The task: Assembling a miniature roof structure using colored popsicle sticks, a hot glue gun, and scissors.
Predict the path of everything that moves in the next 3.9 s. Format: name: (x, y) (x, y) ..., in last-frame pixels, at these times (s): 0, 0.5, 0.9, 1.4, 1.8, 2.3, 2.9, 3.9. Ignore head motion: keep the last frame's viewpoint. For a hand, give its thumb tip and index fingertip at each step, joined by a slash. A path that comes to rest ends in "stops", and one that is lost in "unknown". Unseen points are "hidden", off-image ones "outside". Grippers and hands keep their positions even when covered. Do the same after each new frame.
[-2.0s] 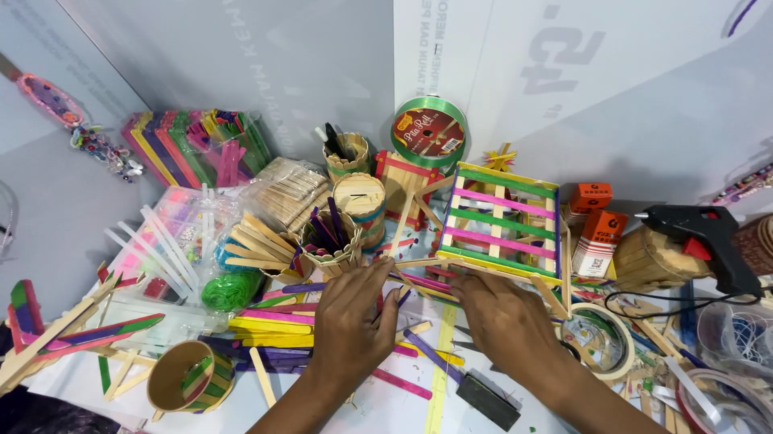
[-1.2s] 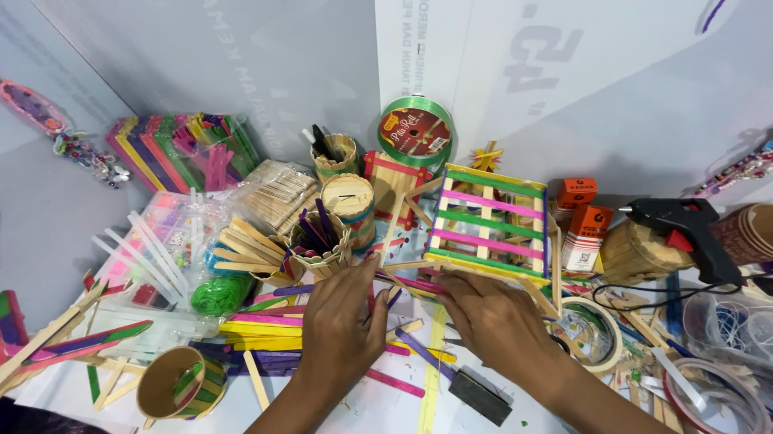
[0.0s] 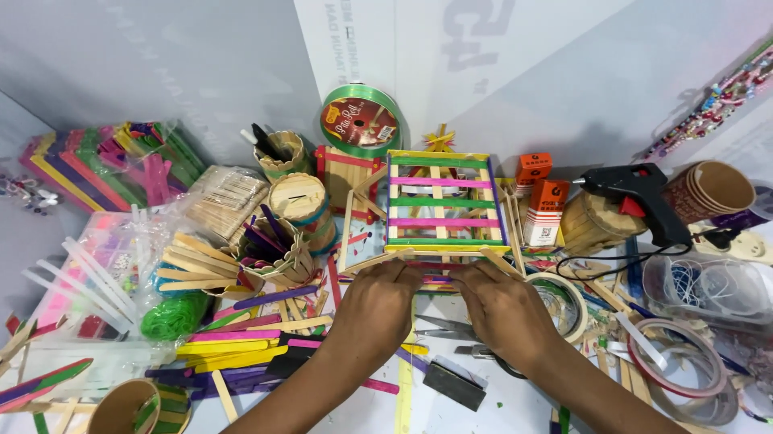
left hand: (400, 292)/(418, 280) (403, 293)/(423, 275) (416, 288)/(424, 279) (419, 284)/(421, 279) (420, 284)/(421, 275) (418, 284)/(421, 277) (410, 288)/(420, 282) (409, 291)/(415, 288)
right hand: (459, 287)/(452, 273) (455, 286)/(451, 272) (455, 286)/(451, 274) (456, 287)/(451, 274) (456, 287)/(450, 273) (450, 287)/(447, 273) (443, 287)/(441, 277) (442, 280)/(432, 272)

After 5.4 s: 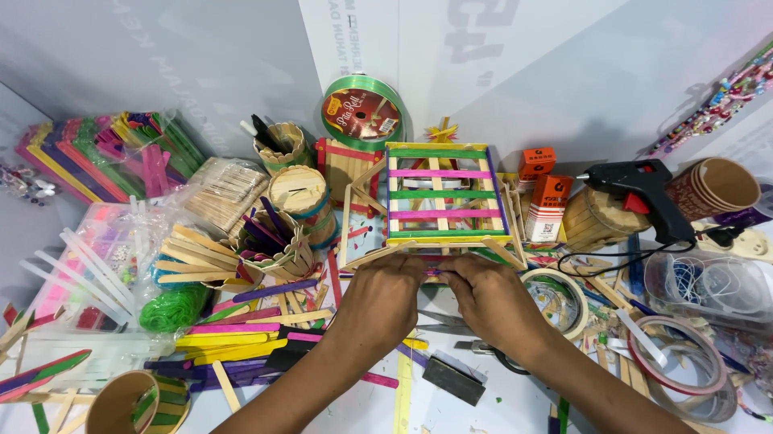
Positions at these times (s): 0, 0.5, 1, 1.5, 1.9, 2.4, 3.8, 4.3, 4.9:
hexagonal popsicle stick structure with colored slats: (438, 224) (439, 224) (438, 225) (438, 225) (439, 224) (437, 225) (453, 234) (455, 248) (464, 256)
left hand: (412, 277)/(421, 275) (416, 280)/(419, 281) (414, 280)/(418, 284) (412, 279)/(420, 282) (420, 276)/(421, 277) (423, 302)/(441, 270) (385, 221)/(374, 190) (380, 231)/(377, 208) (383, 241)/(384, 218)
right hand: (449, 272)/(441, 269) (449, 272)/(439, 267) (449, 271)/(439, 266) (448, 271)/(438, 268) (446, 274)/(438, 265) (463, 296)/(454, 263) (525, 206)/(522, 193) (520, 222)/(526, 224) (534, 226)/(536, 231)

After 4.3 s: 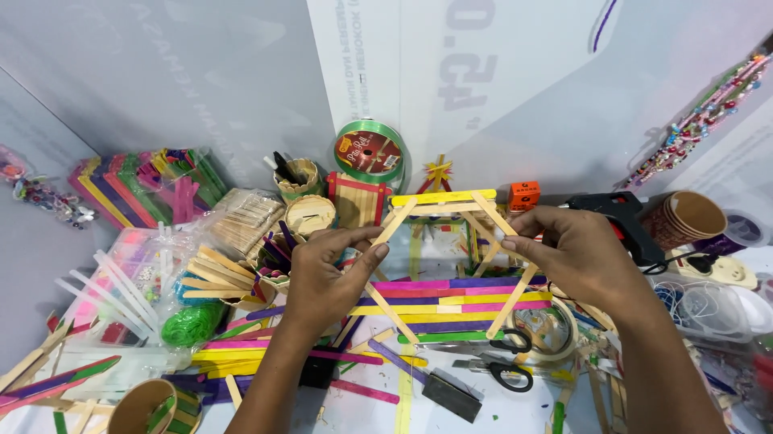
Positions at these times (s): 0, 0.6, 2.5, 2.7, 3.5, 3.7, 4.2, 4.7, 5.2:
hexagonal popsicle stick structure with colored slats: (449, 265) (457, 271) (544, 288) (577, 287) (599, 307) (601, 300) (602, 300) (521, 269) (491, 218)
left hand: (385, 250)/(382, 230) (387, 257)/(388, 238) (329, 234)/(344, 214) (367, 248)/(392, 234) (457, 353)/(480, 278) (464, 354)/(463, 250) (469, 354)/(453, 244) (385, 255)/(446, 273) (393, 270)/(434, 303)
right hand: (508, 244)/(514, 247) (519, 247)/(522, 252) (600, 205)/(579, 192) (606, 213)/(593, 187) (600, 217)/(604, 194) (595, 217)/(597, 193) (588, 217)/(593, 193) (617, 201)/(613, 198) (578, 211)/(599, 201)

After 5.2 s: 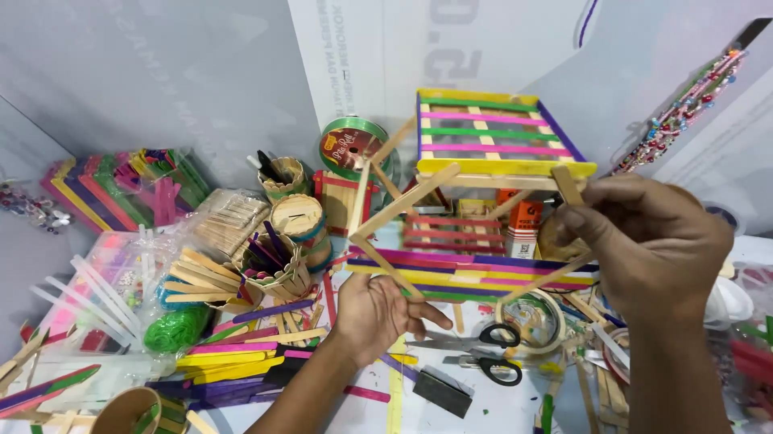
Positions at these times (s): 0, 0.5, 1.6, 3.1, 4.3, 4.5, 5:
hexagonal popsicle stick structure with colored slats: (477, 215) (473, 227) (449, 246) (433, 259) (436, 261) (442, 256) (437, 255)
left hand: (381, 268)/(422, 300) (417, 364)/(422, 363) (463, 302)/(469, 265) (335, 228)/(348, 205) (325, 246)/(349, 221) (314, 259)/(341, 226) (345, 263)/(349, 238)
right hand: (562, 206)/(583, 196) (555, 202)/(567, 191) (521, 227)/(521, 224) (498, 228)/(497, 227) (496, 226)/(497, 221) (509, 218)/(509, 215) (500, 224)/(499, 221)

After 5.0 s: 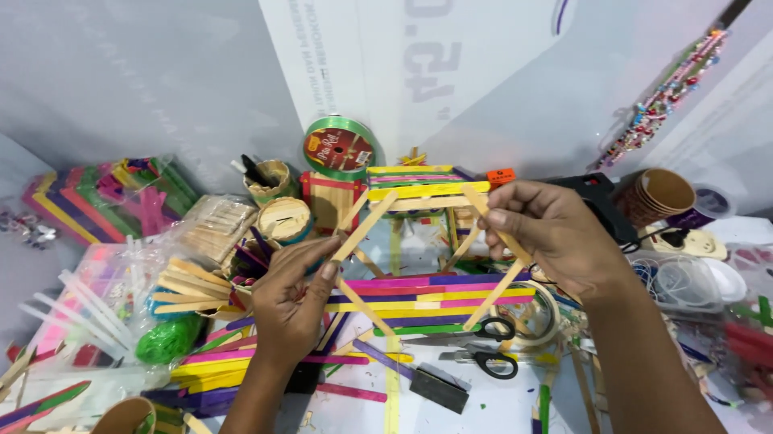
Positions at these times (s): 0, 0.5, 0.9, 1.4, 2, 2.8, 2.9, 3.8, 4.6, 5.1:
hexagonal popsicle stick structure with colored slats: (426, 253) (427, 257) (436, 240) (450, 208) (434, 223) (428, 220) stops
left hand: (333, 266)/(335, 241) (327, 262)/(334, 238) (308, 259)/(305, 236) (392, 288)/(400, 291) (408, 292)/(413, 296) stops
right hand: (489, 218)/(488, 215) (485, 219)/(482, 213) (500, 205)/(501, 201) (527, 184)/(530, 177) (505, 200)/(502, 192) (422, 249)/(407, 229) (413, 248)/(397, 225) (402, 248)/(387, 230) (388, 262)/(414, 259) (388, 263)/(407, 267)

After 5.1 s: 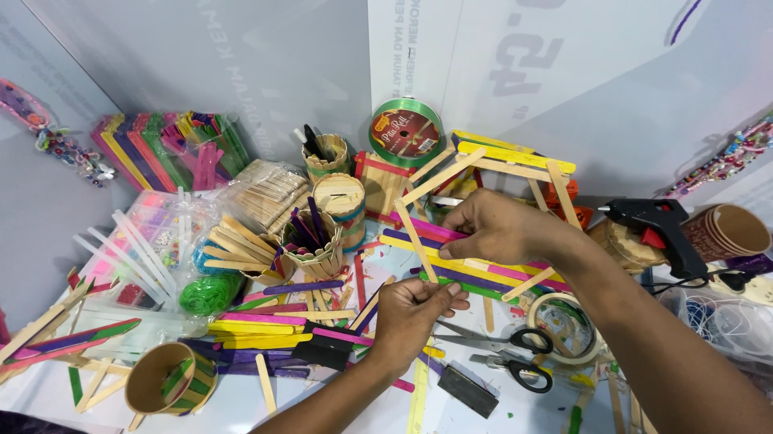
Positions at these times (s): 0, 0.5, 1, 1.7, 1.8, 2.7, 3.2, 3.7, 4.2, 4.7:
right hand: (440, 254)/(459, 261) (439, 255)/(446, 264) (437, 252)/(445, 256) (448, 234)/(447, 240) (454, 234)/(452, 241) (443, 238)/(451, 248) (432, 234)/(435, 243) (427, 235)/(431, 245) (434, 233)/(434, 240) (432, 232)/(433, 237)

